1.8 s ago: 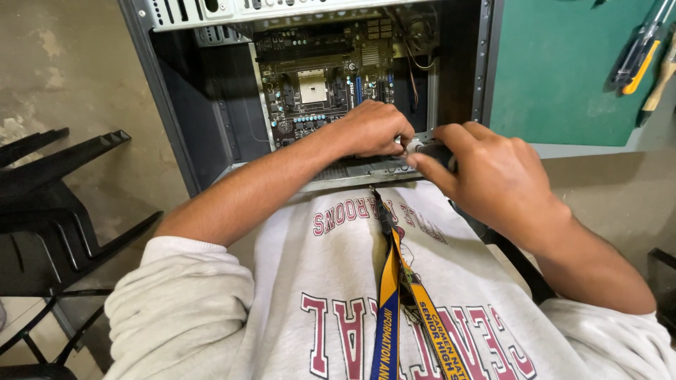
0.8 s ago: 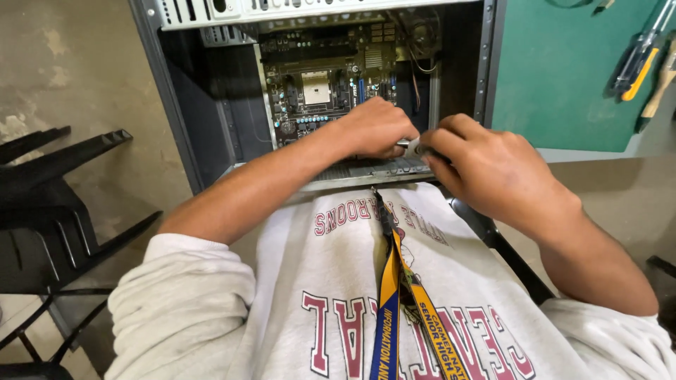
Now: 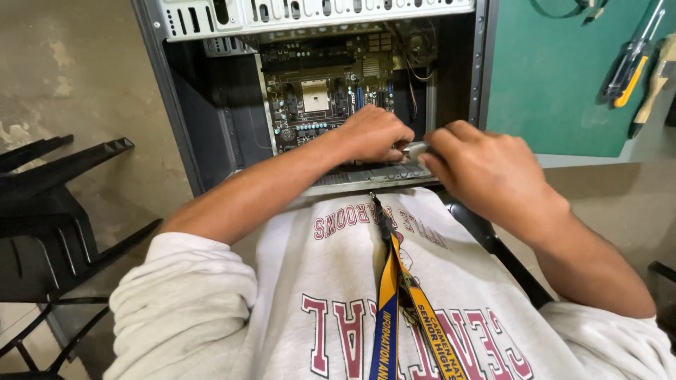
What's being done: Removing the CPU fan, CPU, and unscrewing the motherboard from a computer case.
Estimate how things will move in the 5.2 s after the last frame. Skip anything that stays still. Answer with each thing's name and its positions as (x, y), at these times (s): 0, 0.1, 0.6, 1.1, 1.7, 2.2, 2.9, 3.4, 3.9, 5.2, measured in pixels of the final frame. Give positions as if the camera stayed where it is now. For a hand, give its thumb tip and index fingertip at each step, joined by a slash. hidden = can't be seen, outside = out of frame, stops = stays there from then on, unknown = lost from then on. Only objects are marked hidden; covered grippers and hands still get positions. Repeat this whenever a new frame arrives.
left hand: (401, 160)/(406, 148) (398, 156)/(402, 153) (393, 155)/(405, 149) (403, 157)/(398, 151) (399, 158)/(400, 155) (395, 152)/(395, 152) (394, 154)/(393, 153) (394, 156)/(394, 154) (395, 158)/(400, 155) (404, 154)/(403, 151)
right hand: (422, 161)/(437, 149) (425, 158)/(423, 149) (430, 172)/(414, 160) (421, 166)/(423, 144) (435, 157)/(428, 144) (429, 157)/(431, 147) (427, 157)/(432, 148) (413, 166)/(441, 147) (456, 180)/(427, 183) (435, 154)/(441, 152)

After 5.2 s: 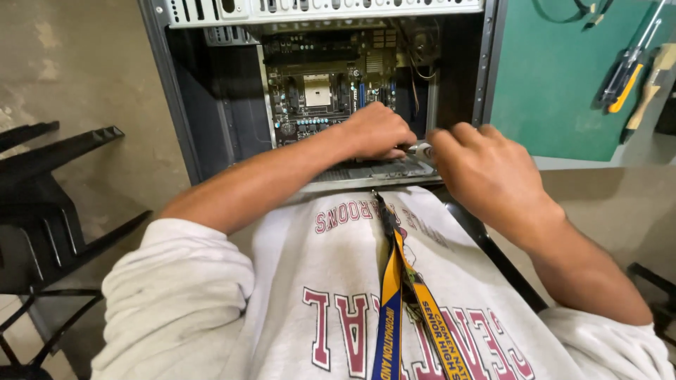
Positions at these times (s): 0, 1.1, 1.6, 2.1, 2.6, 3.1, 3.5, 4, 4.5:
screwdriver with gray and blue handle: (421, 151) (407, 160) (410, 167) (417, 164) (389, 165) (404, 166) (411, 169) stops
left hand: (405, 155)/(404, 152) (406, 138)/(405, 140) (400, 138)/(399, 141) (401, 138)/(402, 142) (406, 140)/(404, 143) (404, 136)/(407, 140) (402, 135)/(407, 137) (405, 144)/(409, 143) (406, 147)/(409, 143)
right hand: (439, 155)/(445, 154) (423, 189)/(409, 164) (424, 194)/(409, 177) (451, 192)/(415, 167) (395, 191)/(411, 142) (414, 185)/(427, 178) (438, 199)/(419, 186) (432, 181)/(434, 149) (426, 191)/(429, 163)

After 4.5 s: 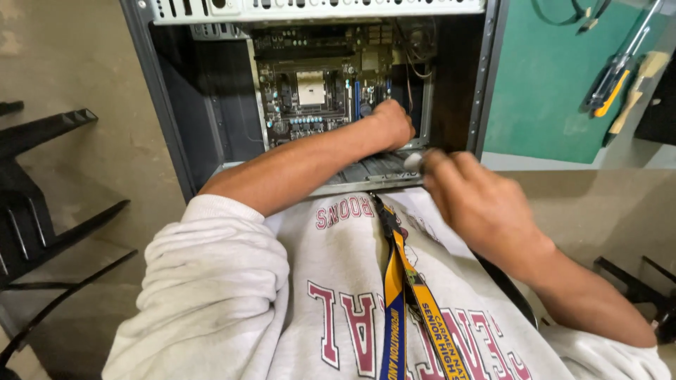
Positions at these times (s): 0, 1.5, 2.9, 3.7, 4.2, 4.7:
screwdriver with gray and blue handle: (413, 163) (408, 160) (417, 155) (419, 156) (442, 152) (547, 149)
left hand: (401, 142)/(404, 138) (403, 141)/(403, 140) (393, 147)/(408, 153) (396, 156)/(406, 155) (383, 144)/(401, 129) (396, 122)/(396, 134)
right hand: (428, 187)/(430, 160) (420, 196)/(422, 165) (433, 163)/(436, 158) (437, 157)/(441, 156) (473, 154)/(473, 148) (596, 195)/(594, 188)

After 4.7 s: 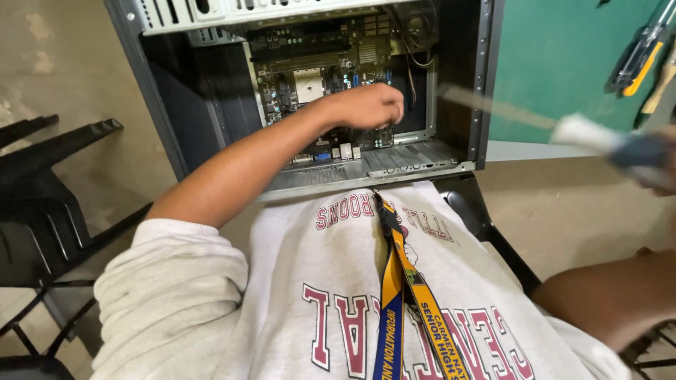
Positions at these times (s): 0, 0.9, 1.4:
screwdriver with gray and blue handle: (570, 130) (519, 80) (527, 87)
left hand: (399, 113)/(399, 125) (242, 90)/(263, 87) (274, 96)/(262, 90)
right hand: (626, 179)/(624, 171) (519, 104)/(533, 99) (369, 93)/(382, 69)

